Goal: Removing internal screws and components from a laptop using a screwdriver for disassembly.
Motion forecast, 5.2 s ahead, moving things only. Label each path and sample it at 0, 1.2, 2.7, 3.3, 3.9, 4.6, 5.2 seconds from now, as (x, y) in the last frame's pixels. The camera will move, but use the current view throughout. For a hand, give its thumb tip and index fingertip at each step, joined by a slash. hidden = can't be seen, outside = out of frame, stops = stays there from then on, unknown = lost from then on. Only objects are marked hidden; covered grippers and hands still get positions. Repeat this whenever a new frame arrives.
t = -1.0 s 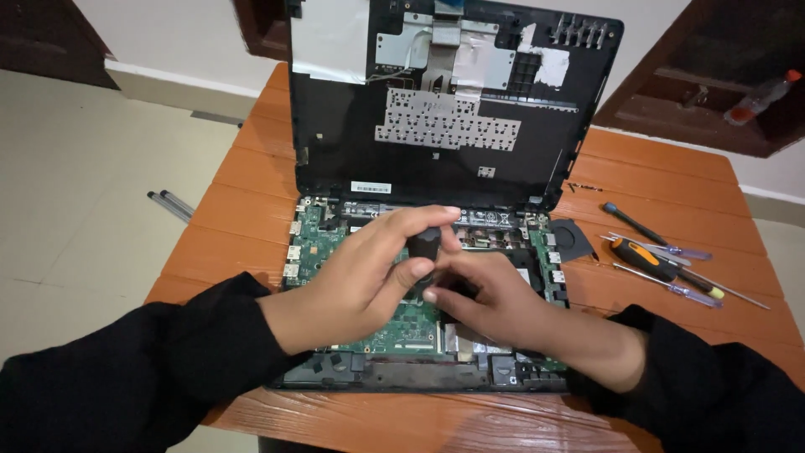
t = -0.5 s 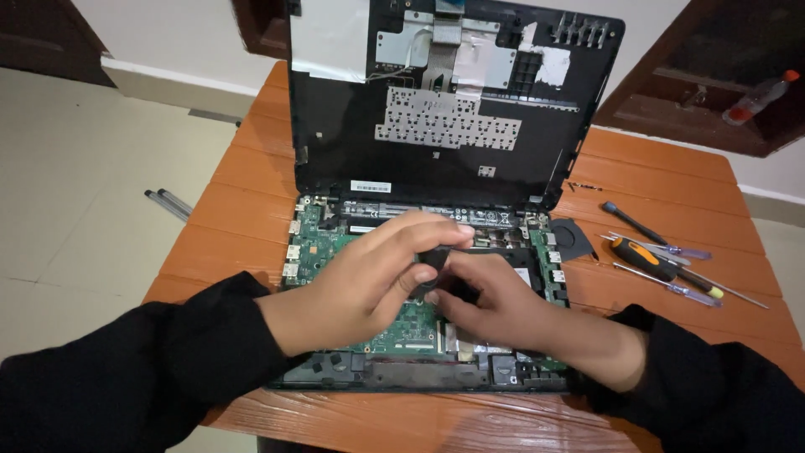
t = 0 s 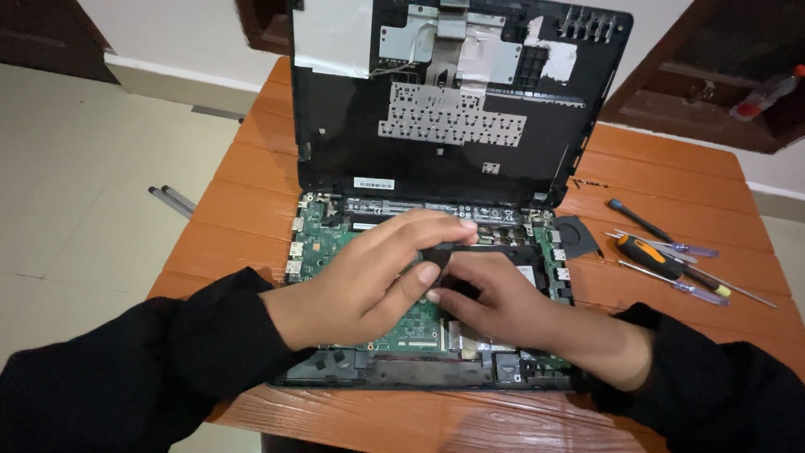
black-handled screwdriver: (435, 263) (440, 268) (414, 230) (428, 236) (433, 249) (485, 252) (482, 262)
left hand: (432, 269)/(469, 229) (450, 290)/(470, 249) (428, 239)/(425, 211) (421, 239)/(439, 204) (448, 272)/(491, 268) (406, 195)/(429, 173) (405, 195)/(429, 179)
right hand: (430, 291)/(442, 296) (428, 292)/(422, 293) (444, 252)/(429, 246) (427, 277)/(434, 278) (442, 286)/(426, 255) (461, 270)/(453, 249) (458, 284)/(447, 266)

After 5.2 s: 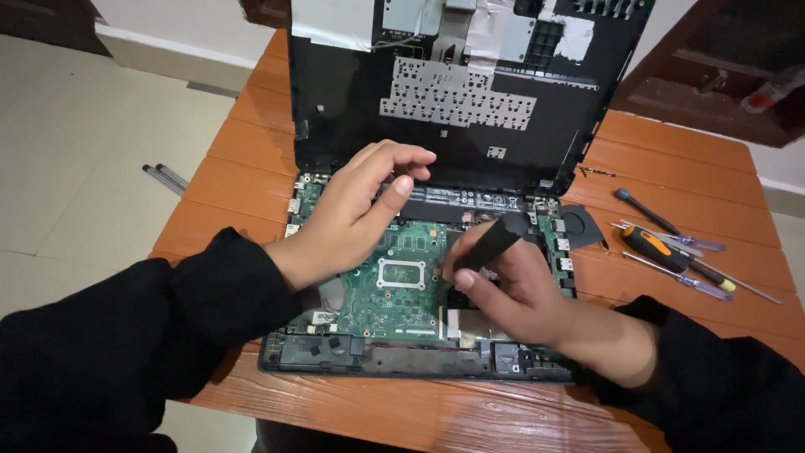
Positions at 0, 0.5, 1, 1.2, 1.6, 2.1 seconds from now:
black-handled screwdriver: (484, 250) (499, 245) (503, 219) (500, 219) (500, 220) (481, 278)
right hand: (459, 273)/(448, 253) (467, 261)/(463, 243) (477, 230)/(475, 216) (479, 227)/(476, 216) (476, 228)/(473, 218) (447, 305)/(443, 274)

